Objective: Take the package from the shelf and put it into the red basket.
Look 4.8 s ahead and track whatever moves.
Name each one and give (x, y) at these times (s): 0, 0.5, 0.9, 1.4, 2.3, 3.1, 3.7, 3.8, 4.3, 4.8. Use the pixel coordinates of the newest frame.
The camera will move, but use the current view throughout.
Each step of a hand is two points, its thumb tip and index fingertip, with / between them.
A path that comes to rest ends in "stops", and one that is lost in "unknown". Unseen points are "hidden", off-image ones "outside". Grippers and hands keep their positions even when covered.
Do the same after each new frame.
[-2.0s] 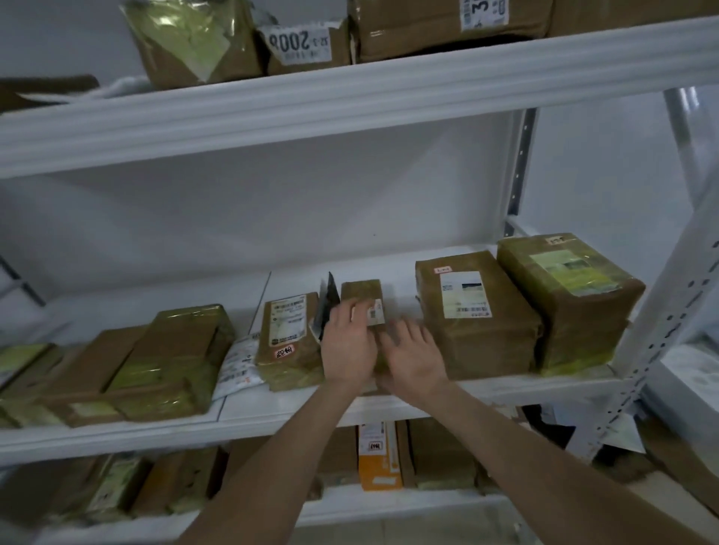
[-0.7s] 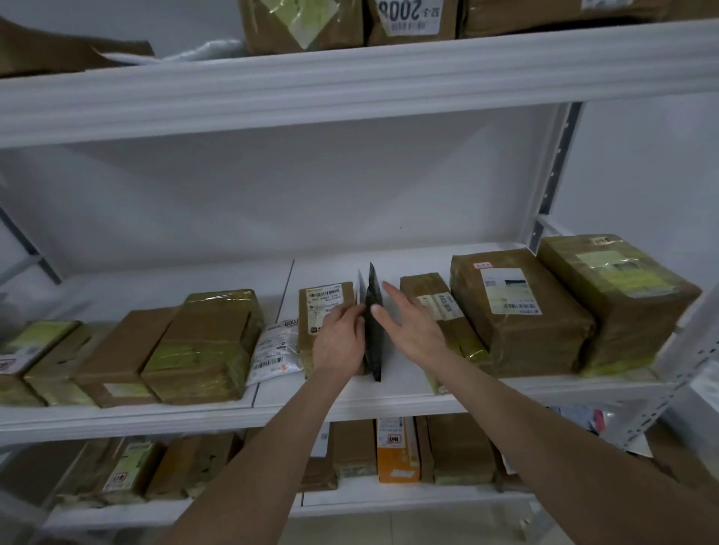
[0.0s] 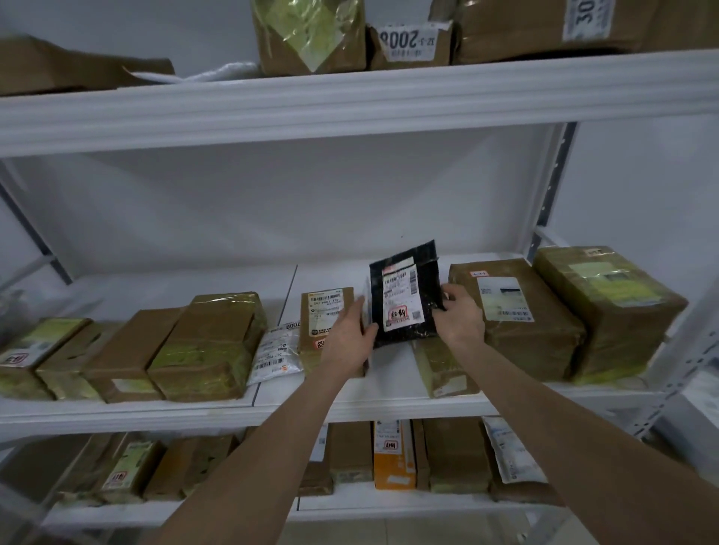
black plastic mailer: (406, 293) (411, 294) (393, 321) (267, 420) outside outside outside outside outside outside
white mailer with red stamp: (366, 309) (385, 336) stops
left hand: (374, 321)/(363, 295) (376, 312)/(357, 288) (366, 335)/(351, 304) (238, 456)/(212, 417) outside outside outside outside outside outside
right hand: (437, 309)/(443, 287) (450, 324)/(454, 297) (421, 339)/(429, 315) (288, 425)/(300, 404) outside outside outside outside outside outside

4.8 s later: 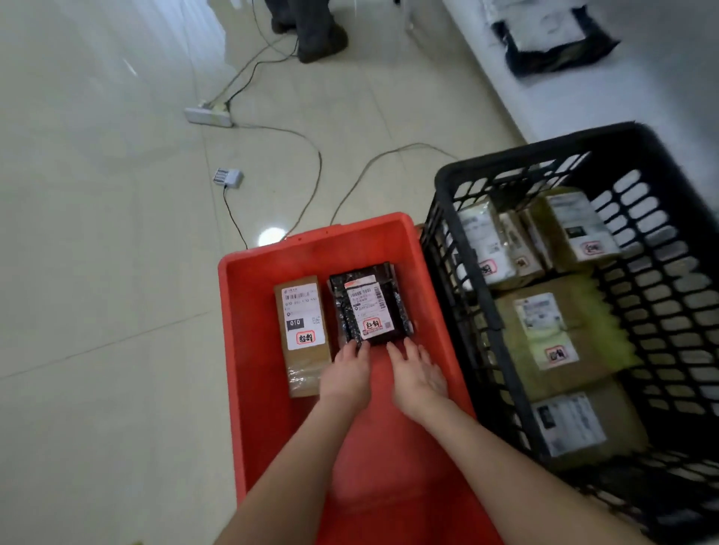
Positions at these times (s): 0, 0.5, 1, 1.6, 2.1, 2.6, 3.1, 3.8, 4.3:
left hand: (357, 377)/(364, 334) (496, 500)/(512, 400) unknown
right hand: (400, 382)/(389, 337) (535, 503)/(569, 441) unknown

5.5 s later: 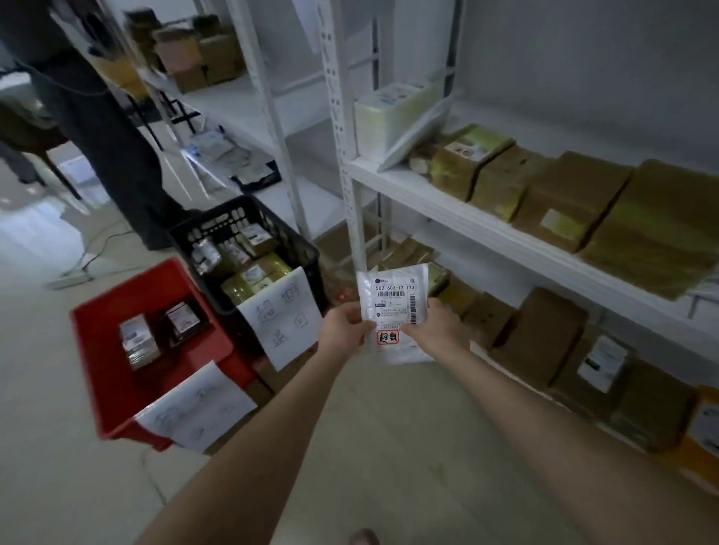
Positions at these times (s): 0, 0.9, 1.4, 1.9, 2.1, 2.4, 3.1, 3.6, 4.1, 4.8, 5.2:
white mailer with red stamp: (395, 314) (207, 333) (203, 361) (222, 363) (220, 366) (205, 353) (202, 347) stops
left hand: (372, 326)/(373, 313) (171, 321)/(163, 316) (166, 346)/(163, 345) (197, 359)/(192, 356) (192, 359)/(186, 355) (165, 339)/(166, 326) (230, 267)/(239, 247) (400, 299)/(421, 271) (658, 356)/(714, 326) outside outside
right hand: (399, 323)/(420, 308) (203, 314)/(207, 303) (186, 340)/(189, 329) (198, 354)/(209, 339) (199, 350)/(207, 336) (181, 327)/(183, 313) (246, 267)/(256, 250) (427, 314)/(447, 292) (702, 383)/outside outside outside

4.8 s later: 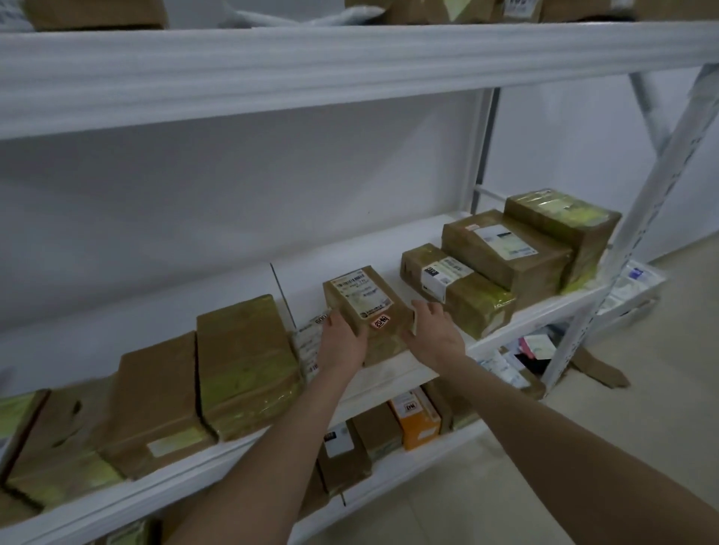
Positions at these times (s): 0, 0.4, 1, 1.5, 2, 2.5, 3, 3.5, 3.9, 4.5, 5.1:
small brown box with large white label: (367, 312) (372, 309) (399, 294) (392, 282) (318, 314) outside outside hidden hidden hidden hidden
left hand: (365, 321)/(341, 309) (367, 318)/(356, 316) (410, 323)/(379, 304) (394, 309)/(365, 286) (331, 348)/(286, 331) outside unknown
right hand: (398, 325)/(413, 300) (388, 313)/(391, 314) (422, 315)/(418, 283) (421, 300)/(416, 267) (355, 318)/(345, 287) outside outside unknown

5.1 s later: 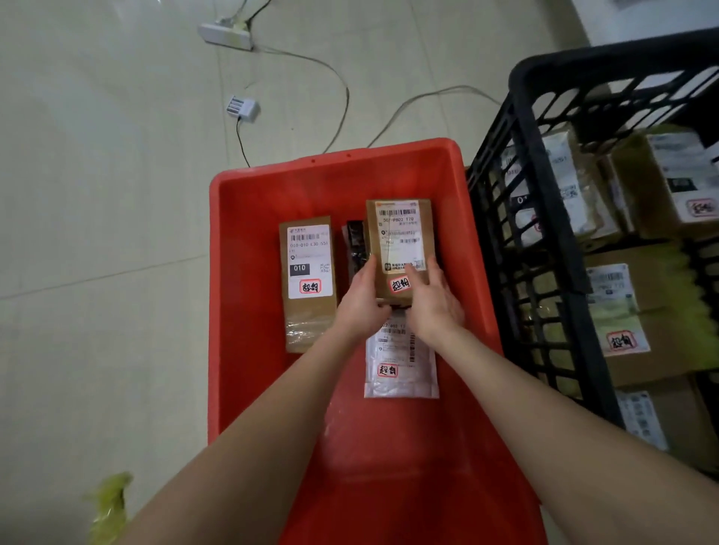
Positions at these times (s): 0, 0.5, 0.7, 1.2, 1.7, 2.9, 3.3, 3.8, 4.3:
left hand: (386, 308)/(371, 251) (387, 358)/(399, 281) (409, 402)/(453, 301) unknown
right hand: (412, 310)/(410, 259) (426, 352)/(444, 290) (471, 419)/(507, 347) unknown

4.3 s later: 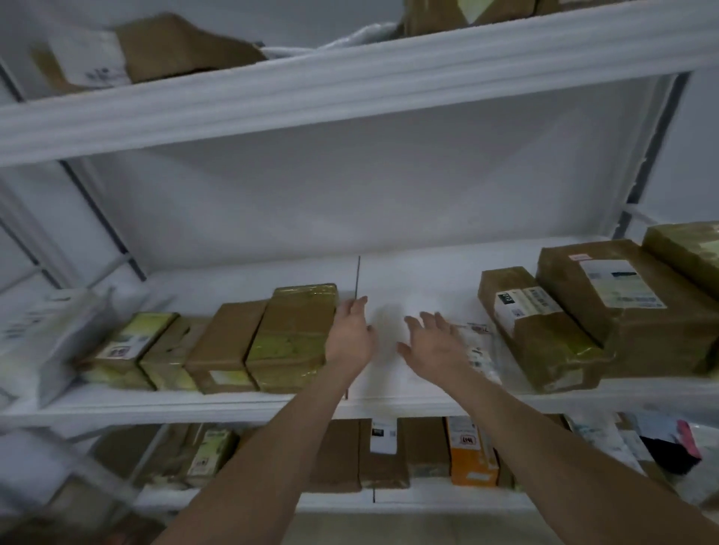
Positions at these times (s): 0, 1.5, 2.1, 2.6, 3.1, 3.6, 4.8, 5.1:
large brown box wrapped in yellow tape: (293, 337) (338, 305) (364, 310) (374, 305) (354, 350) (354, 343) (364, 332) (365, 343)
left hand: (366, 325)/(362, 297) (295, 331)/(300, 290) (310, 278)/(331, 295) (329, 321)/(336, 297) (339, 356)/(331, 340) (342, 320)/(317, 290) (346, 316)/(318, 317) (341, 335)/(330, 351)
right hand: (396, 341)/(408, 314) (390, 283)/(371, 306) (412, 317)/(406, 292) (406, 320)/(408, 311) (366, 344)/(375, 335) (371, 359)/(357, 342) (394, 334)/(389, 303) (369, 334)/(382, 333)

